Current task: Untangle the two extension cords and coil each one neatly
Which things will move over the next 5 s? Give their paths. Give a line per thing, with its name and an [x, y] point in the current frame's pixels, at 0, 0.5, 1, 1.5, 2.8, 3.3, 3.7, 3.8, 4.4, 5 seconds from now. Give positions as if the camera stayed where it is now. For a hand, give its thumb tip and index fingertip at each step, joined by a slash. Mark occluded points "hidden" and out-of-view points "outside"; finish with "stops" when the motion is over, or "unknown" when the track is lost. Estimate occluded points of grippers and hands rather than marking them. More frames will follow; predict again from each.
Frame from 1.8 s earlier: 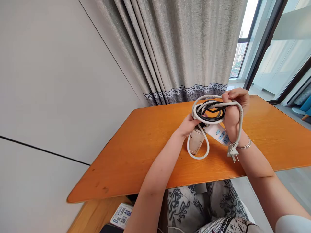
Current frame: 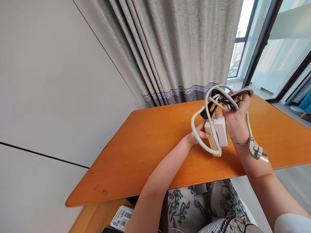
cream-yellow power strip with black cord: [213, 137] [200, 139] [199, 139] [193, 127] [134, 144] [137, 143] [134, 145] [134, 146] [131, 147] [131, 147]
white power strip with white cord: [221, 131] [214, 134] [212, 136] [202, 120] [130, 140] hidden hidden hidden [127, 141] [127, 141]
left hand: [209, 137]/[216, 122] [197, 123]/[220, 125] [202, 140]/[209, 132] [196, 125]/[198, 117] [145, 137]/[141, 133] [147, 135]/[143, 133] [143, 135]/[138, 135] [143, 134]/[138, 134] [185, 133]/[183, 125] [192, 138]/[193, 129]
right hand: [241, 87]/[233, 95] [254, 84]/[241, 91] [245, 77]/[230, 88] [223, 90]/[221, 89] [186, 124]/[186, 115] [161, 142]/[159, 141] [138, 161]/[134, 146] [146, 160]/[144, 145] [192, 142]/[189, 137] [194, 144]/[191, 140]

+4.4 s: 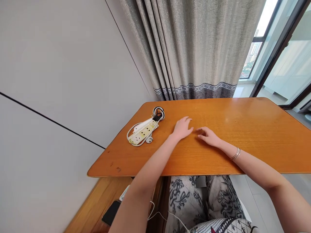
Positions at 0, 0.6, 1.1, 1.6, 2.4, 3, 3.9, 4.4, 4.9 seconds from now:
cream-yellow power strip with black cord: [144, 133] [144, 133] [144, 133] [144, 133] [144, 133] [144, 133] [143, 132] [141, 133] [164, 121]
white power strip with white cord: [140, 127] [140, 127] [140, 127] [140, 127] [140, 127] [140, 127] [142, 125] [141, 125] [159, 123]
left hand: [192, 127]/[191, 120] [198, 133]/[200, 125] [198, 133]/[199, 125] [197, 134]/[199, 125] [197, 134]/[199, 125] [198, 134]/[199, 125] [170, 111]/[164, 103] [166, 116]/[163, 110] [186, 107]/[188, 104]
right hand: [198, 136]/[195, 131] [200, 138]/[197, 134] [200, 139]/[197, 134] [200, 139]/[197, 135] [200, 140]/[197, 134] [200, 140]/[197, 135] [200, 139]/[197, 133] [200, 139]/[197, 134] [200, 106]/[200, 101]

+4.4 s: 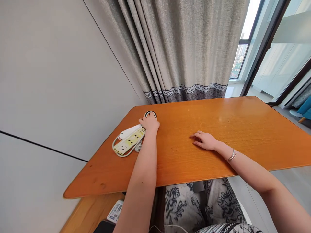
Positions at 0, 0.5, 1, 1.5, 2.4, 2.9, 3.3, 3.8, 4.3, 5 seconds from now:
cream-yellow power strip with black cord: [129, 142] [153, 128] [169, 126] [171, 125] [173, 125] [177, 121] [181, 124] [181, 133] [181, 135] [177, 131]
white power strip with white cord: [128, 133] [149, 130] [185, 125] [189, 125] [189, 124] [192, 122] [195, 120] [197, 128] [197, 128] [192, 122]
left hand: [157, 121]/[154, 115] [178, 110]/[179, 107] [184, 105]/[187, 102] [183, 101]/[183, 100] [179, 106]/[178, 97] [180, 103]/[172, 92] [193, 105]/[191, 108] [196, 111]/[195, 111] [201, 125]/[203, 123] [197, 139]/[198, 134]
right hand: [194, 143]/[191, 137] [192, 109]/[192, 103] [199, 103]/[190, 104] [190, 100]/[192, 101] [196, 102]/[196, 100] [197, 99]/[197, 103] [204, 104]/[202, 103] [203, 113]/[197, 108] [209, 102]/[211, 105] [201, 110]/[201, 106]

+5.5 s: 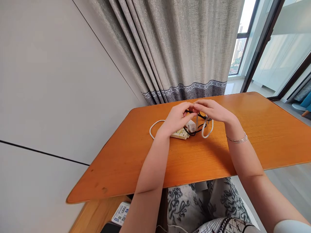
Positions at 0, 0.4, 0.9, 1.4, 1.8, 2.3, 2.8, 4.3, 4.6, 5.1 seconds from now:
cream-yellow power strip with black cord: [178, 133] [174, 135] [169, 136] [169, 137] [171, 138] [173, 139] [174, 132] [165, 134] [168, 139] [158, 138]
left hand: [196, 114]/[196, 113] [179, 96]/[170, 97] [130, 89]/[128, 95] [139, 87]/[140, 95] [154, 89]/[154, 95] [168, 98]/[171, 93] [200, 117]/[196, 118] [151, 90]/[151, 100] [172, 82]/[171, 92] [122, 68]/[122, 74]
right hand: [192, 106]/[192, 112] [198, 114]/[197, 115] [215, 112]/[210, 106] [194, 98]/[196, 109] [186, 116]/[185, 118] [169, 135]/[179, 138] [230, 72]/[216, 74] [258, 99]/[255, 100] [231, 104]/[229, 91] [233, 112]/[233, 116]

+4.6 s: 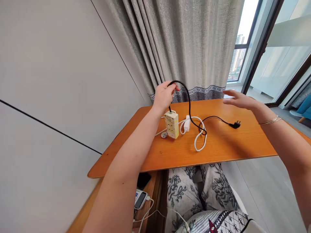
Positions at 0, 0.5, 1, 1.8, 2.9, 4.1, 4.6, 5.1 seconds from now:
cream-yellow power strip with black cord: [172, 124] [166, 122] [164, 124] [184, 125] [180, 116] [189, 124] [192, 122] [189, 119]
left hand: [177, 84]/[176, 91] [146, 74]/[148, 78] [163, 84]/[160, 86] [182, 87]/[180, 94] [167, 83]/[173, 91] [195, 99]/[193, 111] [196, 95]/[194, 102] [174, 87]/[173, 94]
right hand: [222, 103]/[221, 93] [219, 106]/[221, 110] [254, 79]/[260, 83] [204, 77]/[201, 83] [196, 99]/[195, 97] [198, 101]/[195, 98] [200, 96]/[196, 96] [202, 98]/[200, 102]

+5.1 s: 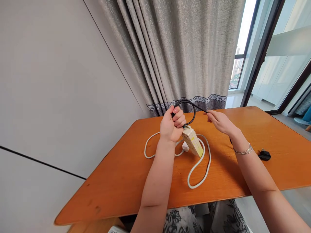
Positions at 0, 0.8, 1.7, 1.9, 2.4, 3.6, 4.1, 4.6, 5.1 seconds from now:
cream-yellow power strip with black cord: [193, 142] [190, 139] [191, 146] [195, 146] [195, 145] [189, 138] [190, 141] [193, 147] [196, 151]
left hand: [174, 103]/[174, 113] [189, 105]/[191, 117] [194, 110]/[192, 121] [193, 108]/[194, 118] [194, 104]/[199, 119] [164, 97]/[171, 112] [197, 111]/[196, 120] [205, 115]/[204, 121] [201, 112]/[196, 125]
right hand: [207, 114]/[205, 118] [207, 128]/[201, 126] [206, 122]/[203, 114] [206, 114]/[198, 106] [207, 114]/[202, 108] [201, 130]/[199, 131] [202, 125]/[198, 128] [212, 128]/[211, 120] [204, 116]/[204, 102]

